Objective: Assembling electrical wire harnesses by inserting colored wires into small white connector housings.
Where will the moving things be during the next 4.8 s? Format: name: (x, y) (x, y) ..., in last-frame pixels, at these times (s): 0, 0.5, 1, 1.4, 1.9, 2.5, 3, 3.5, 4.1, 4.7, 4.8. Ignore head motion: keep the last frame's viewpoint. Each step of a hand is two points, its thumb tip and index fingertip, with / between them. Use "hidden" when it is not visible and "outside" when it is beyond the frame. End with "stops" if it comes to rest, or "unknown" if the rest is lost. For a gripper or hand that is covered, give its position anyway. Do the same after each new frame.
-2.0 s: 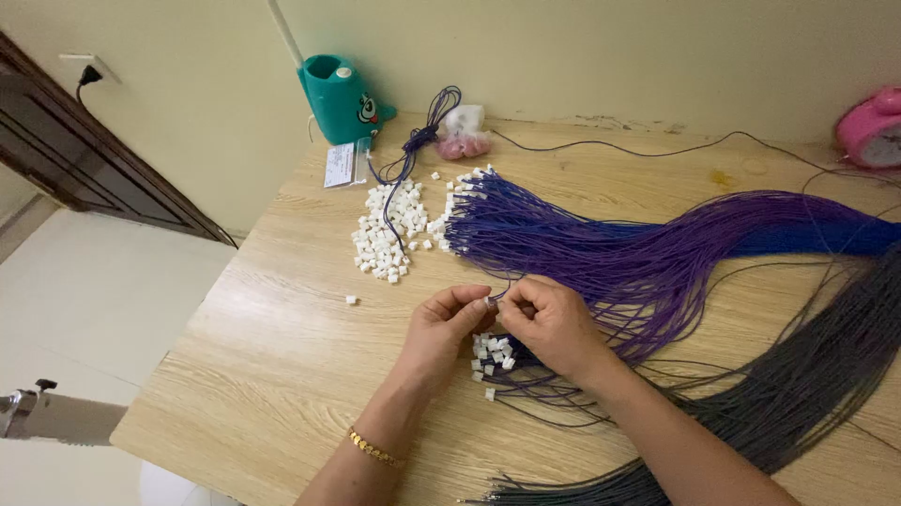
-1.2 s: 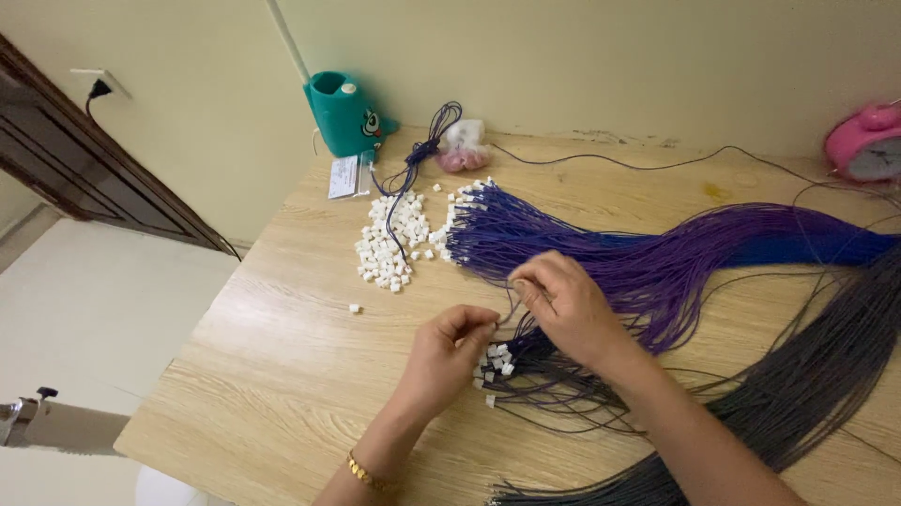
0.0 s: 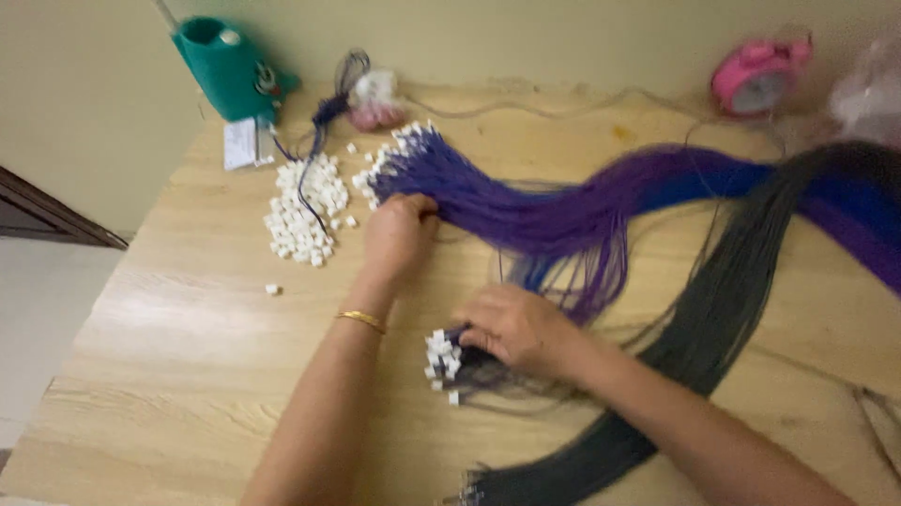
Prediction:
large black wire bundle: (707, 330) (682, 343) (700, 339) (700, 339) (719, 344) (692, 343) (737, 312) stops
small bunch of black wires: hidden hidden (511, 406) (494, 368) (532, 288) (541, 232) (548, 190) (499, 219) (493, 242) (477, 253) (475, 255)
wire set with white connector: hidden hidden hidden hidden hidden hidden hidden (371, 205) (428, 260) (437, 274) (435, 273)
left hand: (433, 218)/(431, 207) (421, 321)/(423, 297) (417, 399)/(415, 358) (451, 330)/(466, 281) (566, 462)/(535, 389) (576, 447)/(565, 453) (532, 391)/(536, 369) (371, 218)/(373, 208) (429, 261)/(419, 260) (430, 276)/(434, 269) (429, 276)/(434, 267)
right hand: (463, 340)/(460, 319) outside/(531, 460) (528, 432)/(529, 425) (515, 388)/(507, 377) (542, 303)/(523, 312) unknown

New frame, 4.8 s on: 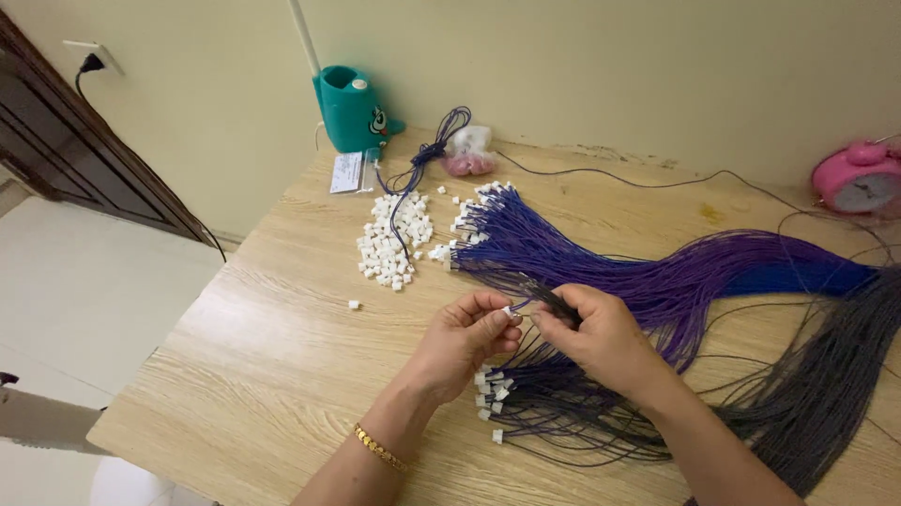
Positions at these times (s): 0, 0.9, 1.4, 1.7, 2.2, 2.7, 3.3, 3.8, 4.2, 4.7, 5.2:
small bunch of black wires: (550, 301) (546, 307) (558, 285) (540, 306) (529, 320) (551, 304) (544, 315) (546, 310) (541, 314) (535, 317) (544, 312)
wire set with white connector: (508, 311) (516, 313) (518, 326) (533, 369) hidden hidden hidden hidden hidden hidden hidden
wire set with white connector: hidden hidden hidden hidden (453, 263) (497, 299) (508, 307) stops
left hand: (502, 312)/(507, 305) (508, 316)/(511, 308) (513, 333)/(515, 329) (525, 373)/(525, 366) (454, 268)/(450, 257) (492, 308)/(495, 303) (492, 307)/(498, 296) (496, 309)/(505, 297) stops
right hand: (537, 318)/(543, 317) (533, 321)/(544, 311) (552, 300)/(552, 301) (530, 318)/(522, 309) (522, 333)/(519, 332) (537, 319)/(534, 309) (529, 324)/(530, 316) (531, 324)/(541, 319) stops

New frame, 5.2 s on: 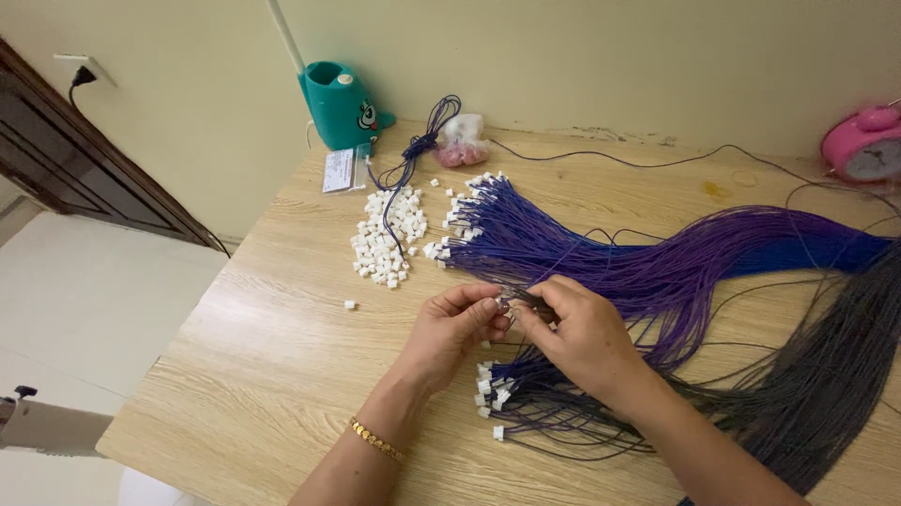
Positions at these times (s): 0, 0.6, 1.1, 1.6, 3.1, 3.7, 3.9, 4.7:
small bunch of black wires: (531, 301) (522, 305) (572, 263) (511, 305) (520, 307) (520, 297) (523, 294) (547, 297)
wire set with white connector: (501, 302) (502, 305) (531, 367) hidden hidden hidden hidden hidden
left hand: (489, 302)/(497, 293) (494, 306)/(499, 300) (520, 362)/(525, 358) (446, 254)/(460, 233) (504, 296)/(512, 286) (484, 266)/(503, 261) (500, 294)/(508, 294) (449, 261)/(443, 252)
right hand: (516, 314)/(527, 303) (511, 316)/(524, 306) (556, 280)/(555, 274) (520, 316)/(517, 311) (516, 324)/(505, 318) (525, 311)/(523, 311) stops

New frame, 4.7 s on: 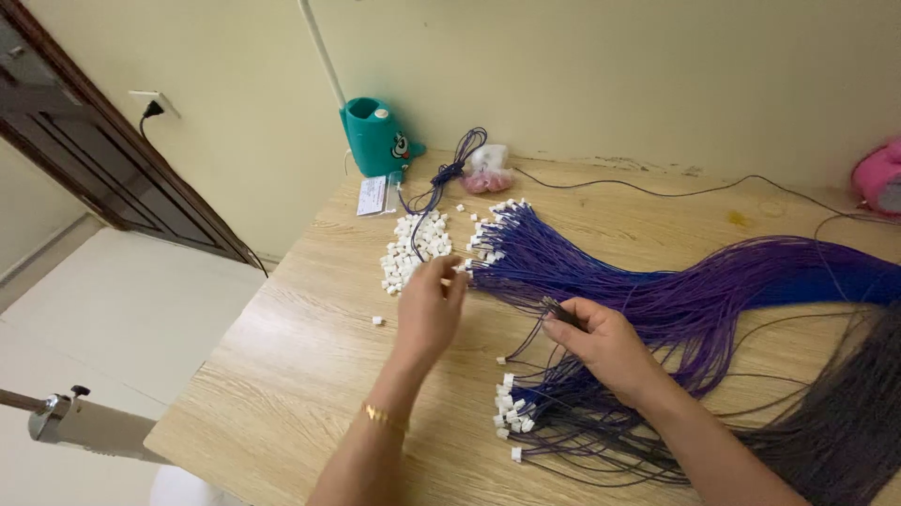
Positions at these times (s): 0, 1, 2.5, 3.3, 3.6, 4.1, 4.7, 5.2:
small bunch of black wires: (565, 315) (558, 323) (558, 322) (553, 328) (547, 331) (565, 302) (533, 328) (559, 326)
wire set with white connector: (462, 267) (507, 331) (493, 308) (515, 326) (520, 328) (540, 376) hidden hidden
left hand: (470, 277)/(465, 269) (498, 327)/(506, 325) (484, 311)/(489, 308) (502, 324)/(514, 317) (508, 327)/(519, 321) (529, 364)/(531, 359) (472, 283)/(466, 268) (479, 292)/(471, 283)
right hand: (547, 324)/(545, 327) (539, 330)/(535, 329) (539, 331)/(538, 331) (534, 337)/(535, 334) (531, 339)/(541, 338) (551, 310)/(552, 309) (534, 341)/(535, 340) (541, 336)/(542, 338)

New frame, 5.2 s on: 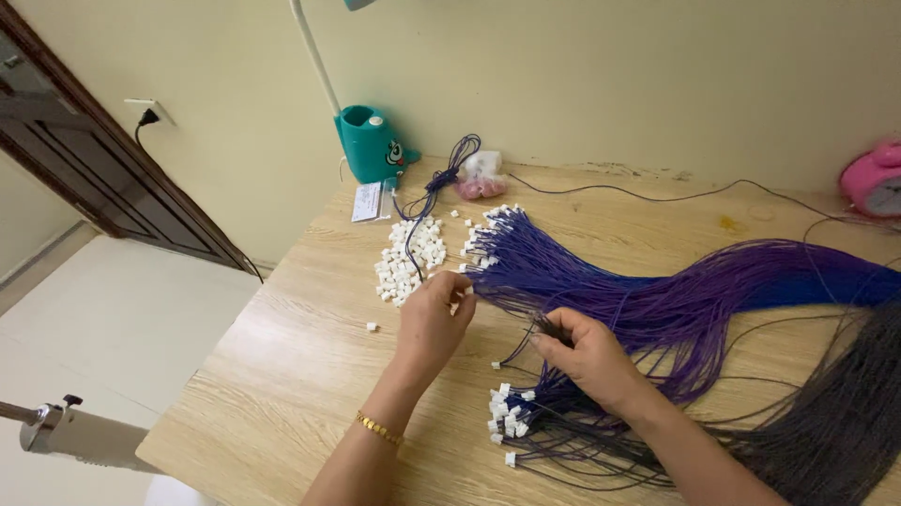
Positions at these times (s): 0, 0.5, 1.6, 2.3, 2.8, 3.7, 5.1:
small bunch of black wires: (552, 329) (552, 318) (550, 327) (549, 327) (550, 328) (532, 326) (552, 327)
wire set with white connector: (469, 291) (493, 309) (507, 327) (509, 328) (514, 331) (520, 353) hidden
wire set with white connector: (496, 365) (496, 365) hidden hidden hidden hidden (514, 335)
left hand: (473, 295)/(465, 286) (491, 319)/(491, 314) (499, 328)/(510, 317) (499, 328)/(509, 318) (505, 333)/(515, 324) (513, 361)/(517, 353) (508, 338)/(515, 330)

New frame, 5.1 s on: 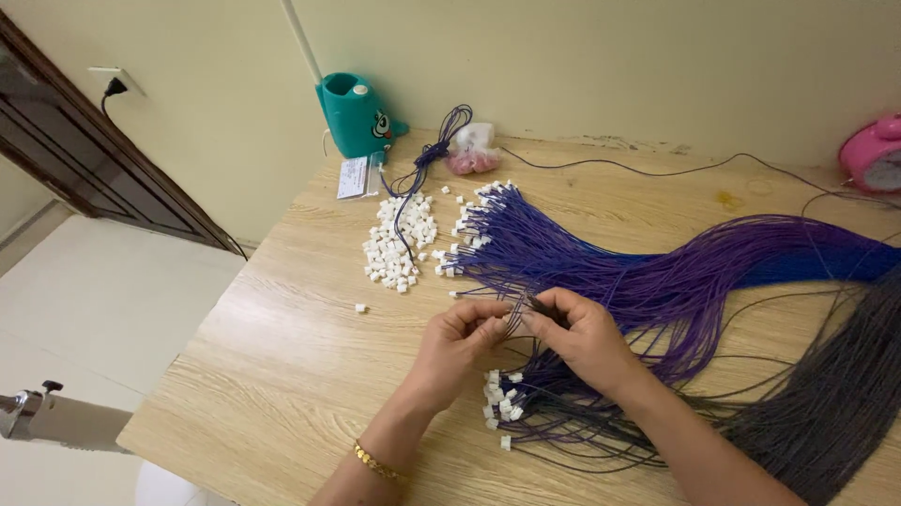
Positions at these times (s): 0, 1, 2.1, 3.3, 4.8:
wire set with white connector: (507, 319) (500, 324) (480, 329) (491, 335) (492, 324)
left hand: (501, 321)/(509, 313) (493, 326)/(499, 314) (527, 376)/(546, 370) (489, 345)/(489, 331) (491, 329)/(483, 324)
right hand: (527, 319)/(526, 317) (522, 334)/(527, 328) (528, 317)/(523, 306) (528, 309)/(529, 309) (533, 302)/(531, 302)

